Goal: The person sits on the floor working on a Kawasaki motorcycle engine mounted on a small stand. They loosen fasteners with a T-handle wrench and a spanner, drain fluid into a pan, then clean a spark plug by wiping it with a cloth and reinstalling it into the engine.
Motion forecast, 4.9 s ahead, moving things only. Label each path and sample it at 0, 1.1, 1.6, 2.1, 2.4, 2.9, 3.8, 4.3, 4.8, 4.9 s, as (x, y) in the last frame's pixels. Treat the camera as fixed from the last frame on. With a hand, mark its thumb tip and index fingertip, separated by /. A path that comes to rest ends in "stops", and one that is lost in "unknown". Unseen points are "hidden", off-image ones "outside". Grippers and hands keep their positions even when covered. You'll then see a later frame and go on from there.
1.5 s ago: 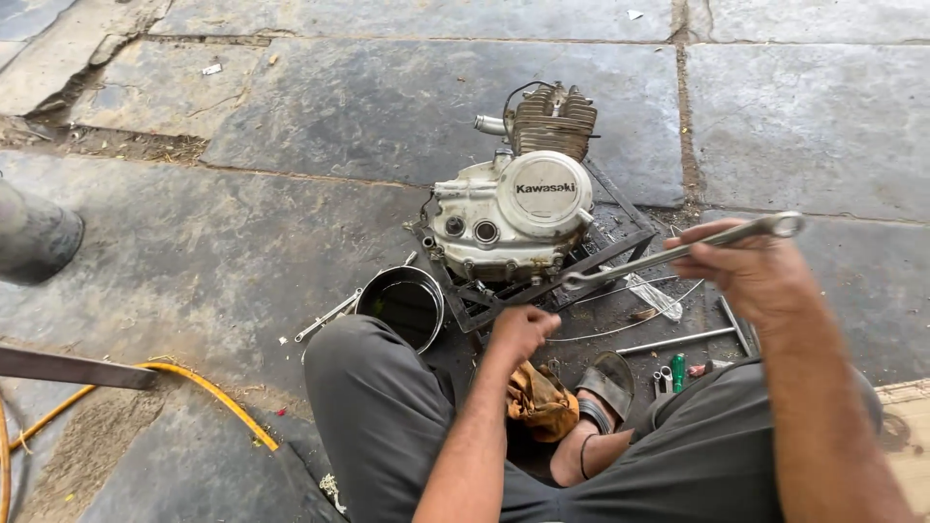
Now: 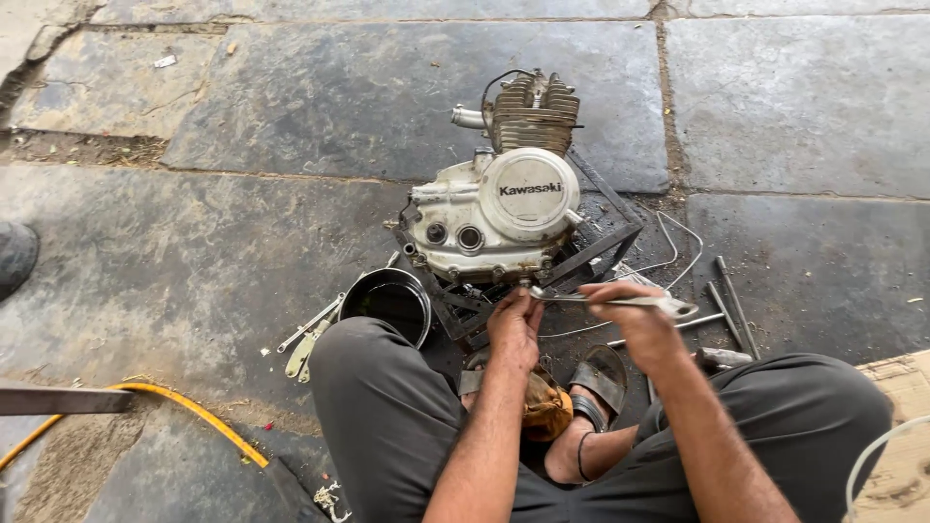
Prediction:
long silver ring spanner: (610, 302) (619, 304) (623, 302) (622, 306) (629, 310) (626, 312) (604, 311) (533, 313) (467, 315) (482, 318)
left hand: (524, 293)/(521, 289) (536, 297)/(534, 292) (533, 299)/(532, 295) (533, 295)/(529, 294) (532, 294)/(531, 294) (531, 300)/(529, 299) (523, 303)/(522, 299) (524, 299)/(522, 301) (517, 301)/(509, 287) (502, 306)/(508, 290)
right hand: (593, 306)/(592, 301) (629, 294)/(622, 298) (614, 292)/(612, 294) (607, 313)/(596, 295) (735, 294)/(701, 283) (788, 287)/(768, 275) (703, 263)/(676, 279) (525, 296)/(544, 325) (436, 318)/(441, 313) (444, 309)/(448, 311)

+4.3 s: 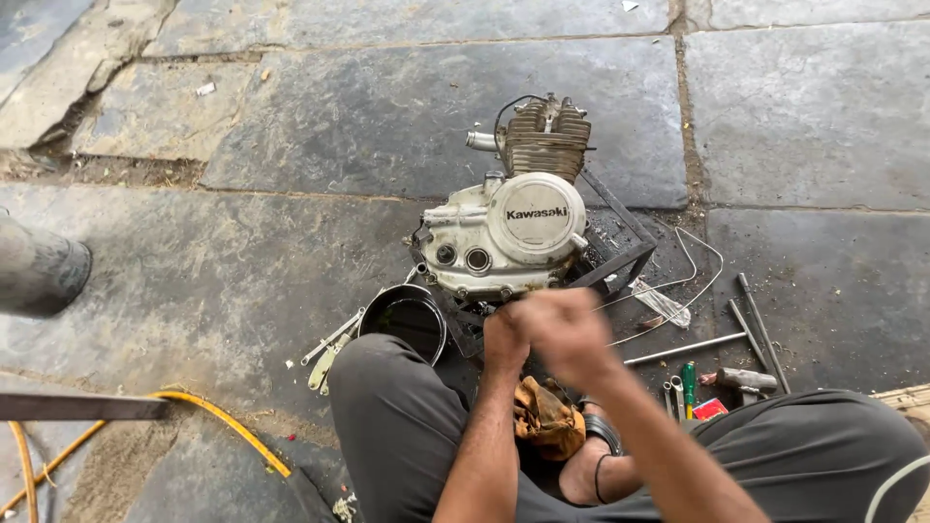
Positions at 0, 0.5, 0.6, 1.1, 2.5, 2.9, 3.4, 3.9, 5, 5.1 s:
long silver ring spanner: (536, 330) (471, 331) (485, 334) (608, 331) (618, 324) (463, 330) (456, 327) (464, 339) (680, 259) (755, 277)
left hand: (530, 313)/(528, 316) (523, 316)/(515, 301) (508, 320)/(514, 305) (525, 313)/(522, 303) (530, 309)/(523, 308) (543, 318)/(536, 312) (533, 318)/(529, 311) (548, 332)/(542, 320) (549, 313)/(546, 316) (546, 307)/(546, 312)
right hand: (526, 313)/(544, 343) (440, 333)/(445, 328) (448, 325)/(452, 326) (616, 317)/(610, 322) (603, 316)/(608, 309) (467, 330)/(470, 329) (463, 339)/(463, 327) (477, 340)/(474, 337) (672, 277)/(654, 291) (738, 287)/(714, 298)

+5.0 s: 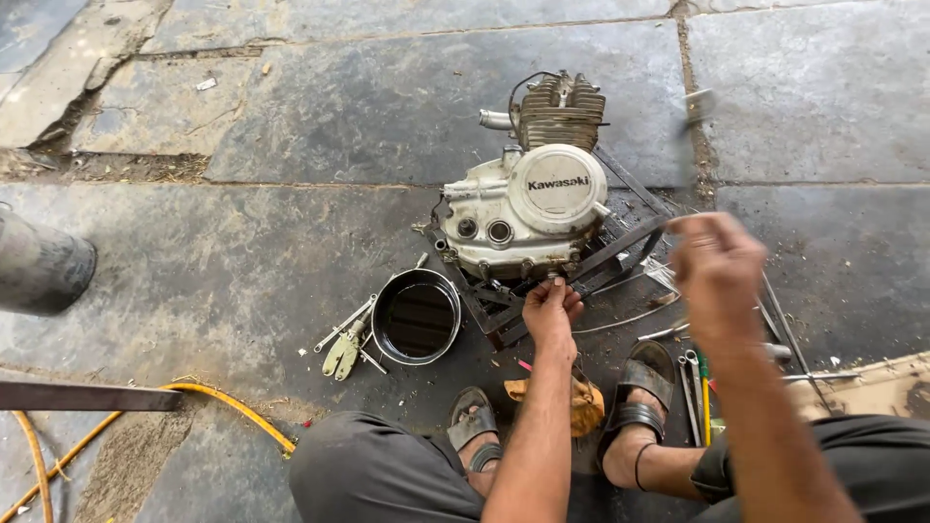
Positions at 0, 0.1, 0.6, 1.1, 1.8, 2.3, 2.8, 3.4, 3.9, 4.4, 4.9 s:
long silver ring spanner: (689, 203) (773, 210) (707, 333) (703, 285) (715, 290) (709, 306) (694, 320) (683, 316) (669, 330) (671, 402) (671, 402)
left hand: (558, 279)/(555, 284) (555, 274)/(555, 280) (544, 270)/(550, 279) (535, 277)/(560, 279) (538, 273)/(559, 282) (555, 271)/(549, 282) (547, 279)/(551, 286) (540, 278)/(549, 287) stops
right hand: (681, 221)/(664, 238) (746, 228)/(722, 242) (688, 324)/(687, 329) (712, 290)/(701, 307) (720, 294)/(699, 312) (708, 311)/(688, 324) (684, 327)/(691, 332) (676, 342)/(693, 345) (671, 349)/(687, 348) (644, 291)/(649, 294) (641, 273)/(643, 275)

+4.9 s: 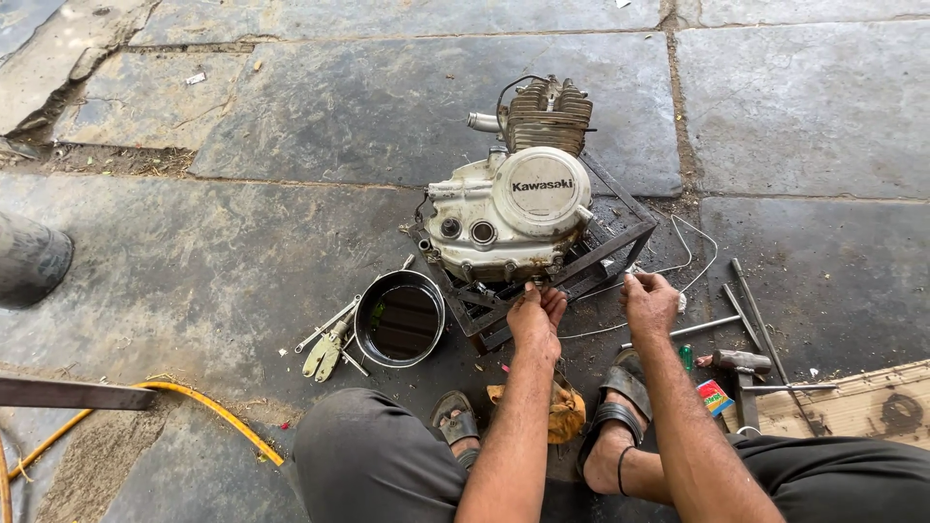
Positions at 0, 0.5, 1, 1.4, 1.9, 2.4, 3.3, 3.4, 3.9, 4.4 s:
small threaded metal plug: (533, 288) (529, 306) (493, 266) (473, 267) (527, 284) (584, 335) (580, 311) (574, 324) hidden hidden
stained orange cloth: (561, 410) (561, 410) (538, 401) (538, 412) (574, 330) (600, 349) (608, 327) (588, 329) (611, 359) (596, 317)
left hand: (529, 284)/(542, 289) (525, 299)/(534, 301) (488, 275)/(491, 257) (468, 278)/(474, 258) (530, 295)/(525, 268) (583, 343)/(592, 327) (576, 325)/(573, 299) (576, 326)/(577, 305) (601, 342)/(603, 323) (582, 329)/(581, 309)
right hand: (628, 277)/(630, 278) (571, 348)/(580, 348) (539, 371)/(540, 364) (557, 408)/(548, 403) (609, 324)/(598, 322) (598, 347)/(597, 327) (647, 324)/(635, 310) (608, 329)/(601, 304) (639, 297)/(637, 293) (660, 315)/(640, 316)

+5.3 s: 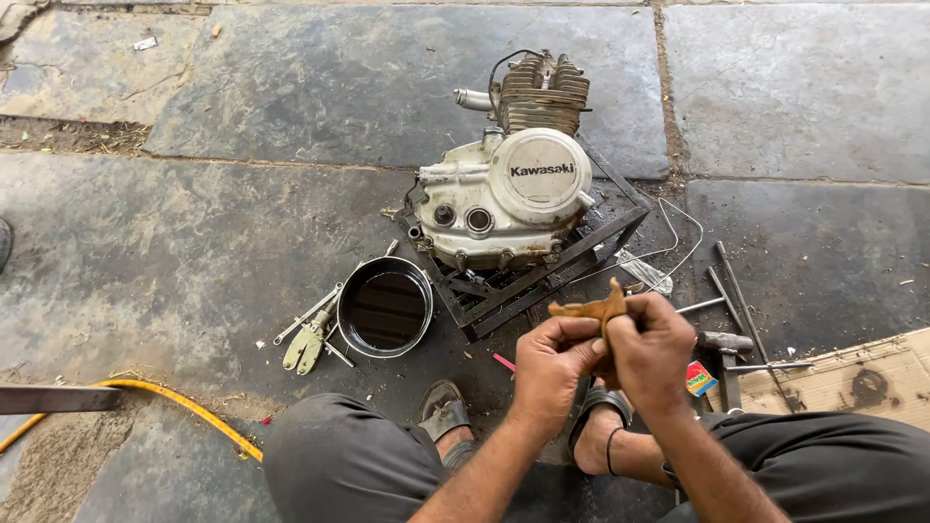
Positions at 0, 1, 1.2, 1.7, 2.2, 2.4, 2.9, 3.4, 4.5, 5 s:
small threaded metal plug: hidden (587, 326) (596, 329) (572, 304) (569, 306) (568, 307) (579, 313) (584, 317) (598, 323) (599, 329)
stained orange cloth: (600, 323) (591, 368) (602, 365) (597, 323) (589, 349) (624, 325) (626, 326) (622, 338) (630, 333) (636, 335)
left hand: (597, 339)/(596, 325) (589, 334)/(587, 315) (597, 338)/(595, 315) (565, 316)/(547, 281) (564, 316)/(547, 276) (563, 321)/(547, 282) (570, 326)/(565, 294) (576, 328)/(564, 293) (603, 339)/(588, 316) (608, 350)/(593, 321)
right hand: (616, 316)/(614, 310) (608, 325)/(604, 319) (614, 317)/(604, 320) (653, 312)/(636, 295) (624, 290)/(599, 288) (651, 298)/(610, 304) (604, 338)/(597, 305) (642, 305)/(615, 306) (661, 308)/(598, 294) (667, 307)/(610, 280)

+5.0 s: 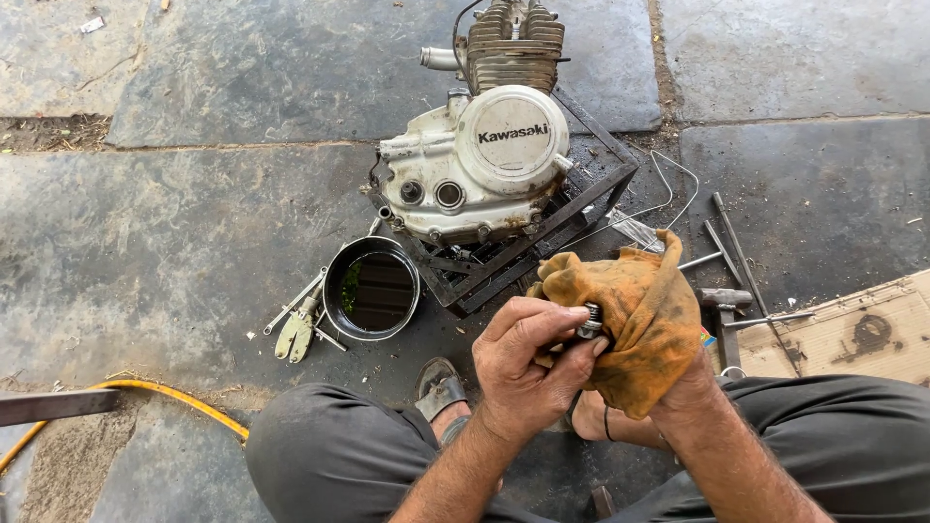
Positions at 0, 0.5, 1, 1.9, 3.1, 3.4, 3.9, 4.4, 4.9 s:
small threaded metal plug: (590, 321) (580, 312) (584, 310) (580, 310) (567, 292) (564, 288) (475, 257) (466, 260) (411, 269)
stained orange cloth: (632, 320) (636, 320) (638, 312) (639, 314) (613, 292) (617, 281) (531, 332) (521, 436) (521, 436)
left hand: (601, 342)/(582, 314) (579, 332)/(562, 305) (577, 328)/(543, 282) (574, 327)/(534, 253) (582, 317)/(560, 285) (551, 296)/(546, 266) (465, 262)/(470, 238) (468, 266)/(463, 244) (410, 274)/(404, 247)
right hand: (665, 289)/(602, 260) (662, 289)/(600, 266) (650, 313)/(629, 274) (694, 266)/(656, 248) (591, 305)/(590, 291) (647, 258)/(621, 247) (512, 384)/(517, 376) (556, 345)/(554, 348) (550, 349)/(560, 343)

